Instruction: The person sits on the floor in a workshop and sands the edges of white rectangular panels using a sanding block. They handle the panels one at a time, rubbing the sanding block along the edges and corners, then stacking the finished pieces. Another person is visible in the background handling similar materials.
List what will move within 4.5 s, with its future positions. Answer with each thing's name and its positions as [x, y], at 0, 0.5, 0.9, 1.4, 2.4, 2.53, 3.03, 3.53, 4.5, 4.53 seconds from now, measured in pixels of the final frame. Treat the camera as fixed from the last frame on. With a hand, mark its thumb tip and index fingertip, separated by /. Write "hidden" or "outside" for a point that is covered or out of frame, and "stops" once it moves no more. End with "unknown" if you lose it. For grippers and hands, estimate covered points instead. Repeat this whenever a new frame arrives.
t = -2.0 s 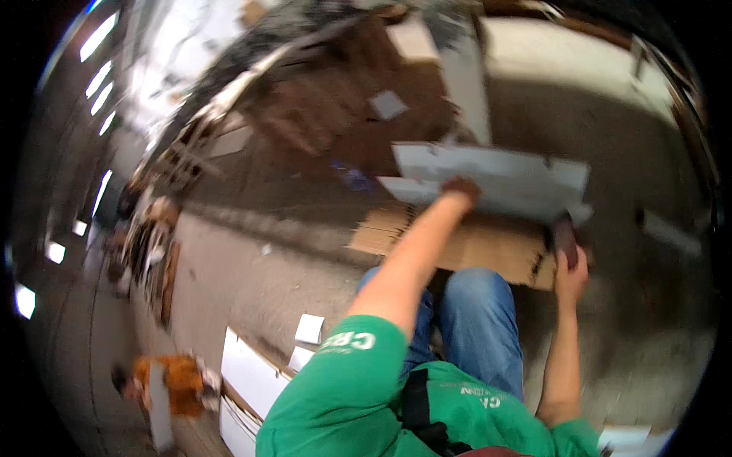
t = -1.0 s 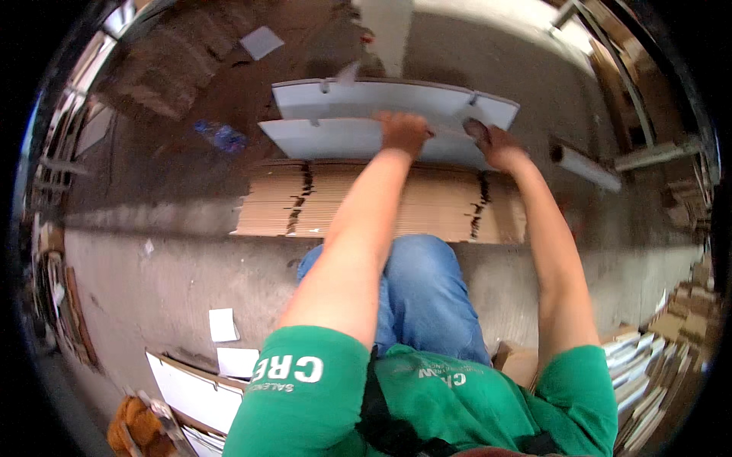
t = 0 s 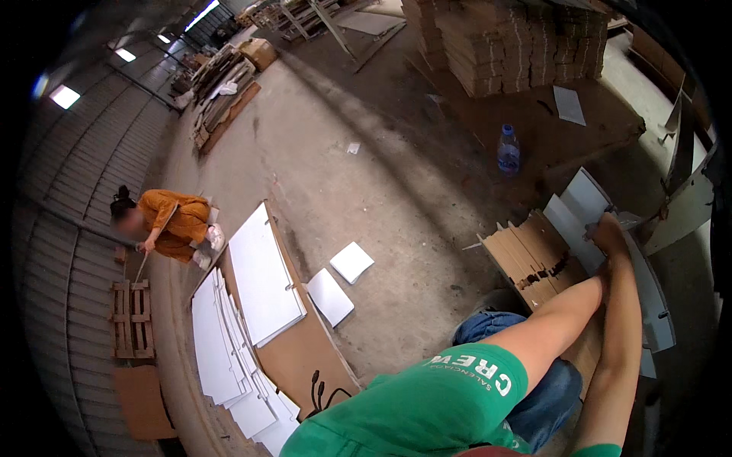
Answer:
dark reddish sandpaper piece: [595, 231] [589, 235] [592, 237] [588, 230] [654, 330] [654, 329] [655, 329] [658, 360] [658, 372] [658, 373]
white notched panel: [600, 274] [599, 270] [600, 276] [600, 275] [600, 294] [598, 293] [598, 294] [598, 296] stops
left hand: [624, 279]/[628, 267] [625, 280]/[624, 270] [619, 290]/[617, 279] [614, 286]/[620, 273] [572, 242]/[574, 236] [569, 243]/[570, 236] [576, 243]/[576, 232] [570, 243]/[574, 235] [617, 298]/[608, 284] [620, 296]/[607, 283]
right hand: [591, 228]/[599, 221] [591, 228]/[596, 222] [604, 243]/[602, 241] [585, 234]/[588, 236] [649, 342]/[657, 337] [649, 340]/[656, 334] [649, 339]/[658, 334] [654, 367]/[663, 362] [651, 380]/[656, 381] [651, 381]/[656, 382]

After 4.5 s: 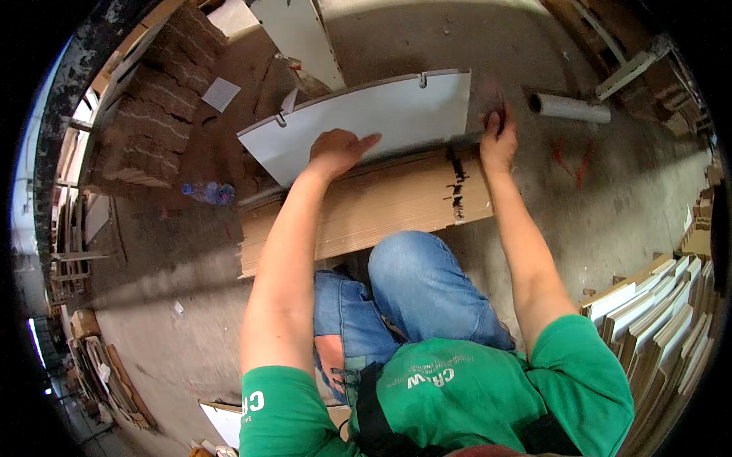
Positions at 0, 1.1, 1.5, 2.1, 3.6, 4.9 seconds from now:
dark reddish sandpaper piece: [491, 102] [483, 106] [484, 107] [434, 84] [444, 118] [468, 91]
white notched panel: [364, 122] [362, 134] [359, 138] [353, 147] [354, 147] [361, 141]
left hand: [367, 137]/[351, 146] [326, 138]/[318, 109] [332, 130]/[319, 116] [397, 119]/[384, 113] [396, 115]/[386, 111] [400, 123]/[398, 117]
right hand: [494, 115]/[503, 106] [485, 117]/[492, 104] [485, 118]/[492, 104] [442, 92]/[452, 92] [443, 104]/[457, 115] [475, 87]/[479, 85]

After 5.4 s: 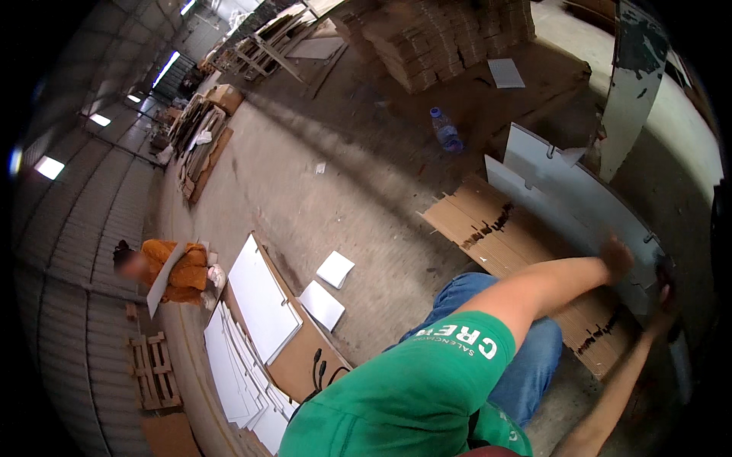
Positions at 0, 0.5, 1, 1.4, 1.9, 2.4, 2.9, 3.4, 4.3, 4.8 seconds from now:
dark reddish sandpaper piece: [666, 274] [658, 274] [657, 275] [657, 274] [669, 266] [539, 164] [514, 198] [517, 179] [549, 147] [523, 185]
white notched panel: [568, 234] [558, 232] [559, 231] [557, 231] [569, 227] [571, 210] [575, 218] [567, 212] [571, 221] [565, 217]
left hand: [617, 264]/[619, 263] [624, 283]/[623, 281] [627, 285]/[626, 276] [630, 282]/[629, 275] [593, 241]/[591, 226] [600, 232]/[608, 213] [602, 224]/[608, 215] [602, 219]/[611, 200] [591, 236]/[597, 228] [599, 225]/[605, 206]
right hand: [666, 285]/[675, 283] [660, 284]/[658, 281] [660, 285]/[659, 285] [658, 285]/[658, 287] [663, 273]/[670, 262] [545, 160]/[550, 157] [529, 185]/[534, 177] [542, 165]/[530, 161] [582, 148]/[569, 134] [555, 174]/[545, 165]

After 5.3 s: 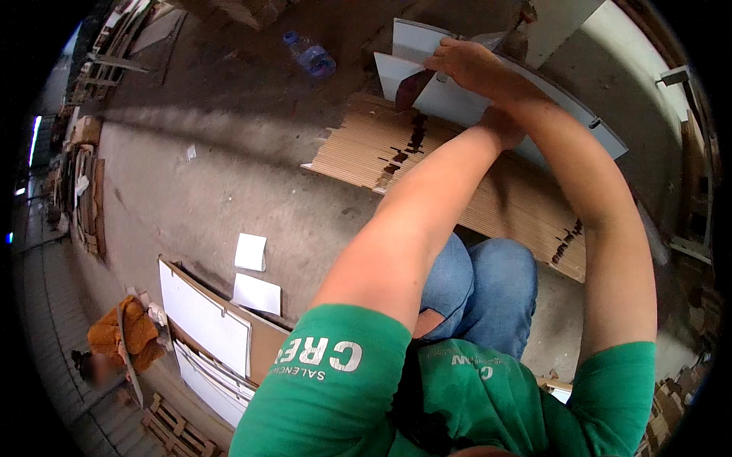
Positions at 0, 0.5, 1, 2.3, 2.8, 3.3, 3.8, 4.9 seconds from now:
dark reddish sandpaper piece: [414, 87] [456, 63] [564, 69] [632, 205] [618, 151] [578, 183] [612, 169] [638, 151]
white notched panel: [486, 117] [480, 111] [481, 140] hidden hidden hidden hidden hidden
white notched panel: [515, 89] [515, 89] [515, 89] [526, 134] [541, 147] [520, 125] [504, 122] hidden
left hand: [534, 119]/[534, 98] [532, 126]/[534, 104] [509, 131]/[508, 125] [394, 38]/[387, 35] [547, 128]/[529, 115] [547, 120]/[537, 108] [538, 126]/[538, 116] [520, 90]/[504, 92]
right hand: [452, 69]/[431, 63] [477, 52]/[470, 49] [574, 102]/[573, 98] [626, 212]/[623, 206] [617, 167]/[618, 167] [605, 182]/[604, 180] [617, 159]/[616, 154] [636, 162]/[639, 156]

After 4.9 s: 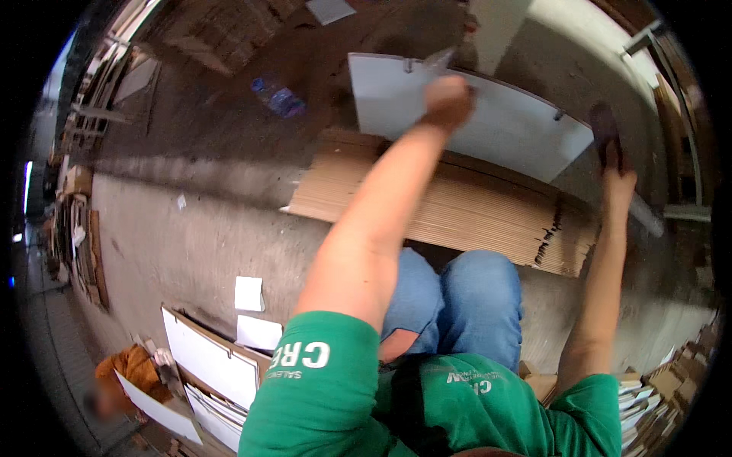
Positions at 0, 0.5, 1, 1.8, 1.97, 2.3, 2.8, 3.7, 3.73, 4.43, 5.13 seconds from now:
dark reddish sandpaper piece: [605, 131] [598, 181] [611, 183] [567, 213] [551, 223] [506, 249] [462, 254] [567, 242] [584, 248] [625, 205] [560, 123]
white notched panel: [469, 117] [469, 117] [469, 117] [469, 117] [469, 117] [469, 117] [469, 117] [469, 117] [469, 117] [489, 124] [476, 137]
left hand: [478, 99]/[463, 105] [455, 96]/[460, 70] [474, 113]/[483, 83] outside outside outside outside [555, 395]/[555, 375] [569, 318]/[561, 302] [487, 113]/[505, 85] [519, 127]/[507, 114]
right hand: [605, 143]/[607, 136] [594, 195]/[595, 195] [594, 196]/[592, 195] unknown

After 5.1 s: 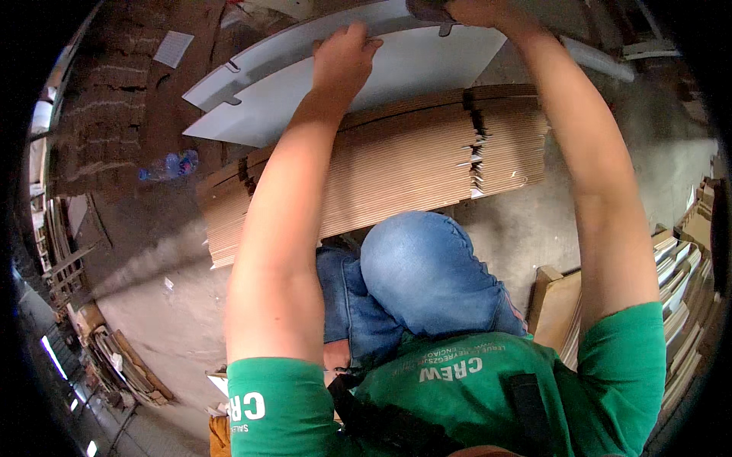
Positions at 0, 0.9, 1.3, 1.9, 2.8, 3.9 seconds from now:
dark reddish sandpaper piece: [429, 9] [438, 14] [449, 11] [403, 5] [234, 108] [231, 130]
white notched panel: [345, 82] [339, 87] [339, 86] [332, 84] [304, 85] [309, 85]
left hand: [382, 43]/[361, 38] [390, 45]/[373, 43] [392, 43]/[376, 41] [367, 52]/[360, 43] [347, 22]/[326, 3] [366, 42]/[345, 20]
right hand: [428, 8]/[436, 5] [454, 11]/[467, 9] [474, 13]/[475, 4] [423, 11]/[424, 5] [217, 101]/[217, 97] [228, 101]/[215, 106]

